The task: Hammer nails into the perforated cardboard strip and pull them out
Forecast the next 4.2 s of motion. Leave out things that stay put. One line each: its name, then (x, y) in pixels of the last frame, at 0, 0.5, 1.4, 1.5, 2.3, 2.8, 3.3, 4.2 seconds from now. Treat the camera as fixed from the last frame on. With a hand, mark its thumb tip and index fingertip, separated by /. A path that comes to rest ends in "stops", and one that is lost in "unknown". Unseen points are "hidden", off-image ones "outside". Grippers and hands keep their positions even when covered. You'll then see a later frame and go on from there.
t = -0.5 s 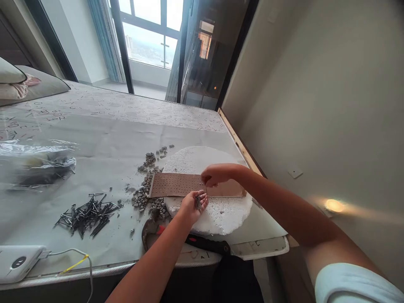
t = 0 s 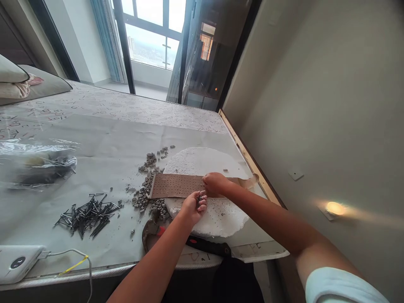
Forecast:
single dark nail: hidden hidden hidden hidden (203, 180) (201, 186) (199, 192) (201, 177)
right hand: (206, 186)/(208, 186) (203, 194)/(206, 190) (205, 189)/(205, 187) (205, 189)/(206, 187) (207, 177)/(204, 181) (205, 184)/(206, 185) (204, 192)/(203, 190) (204, 173)/(202, 175)

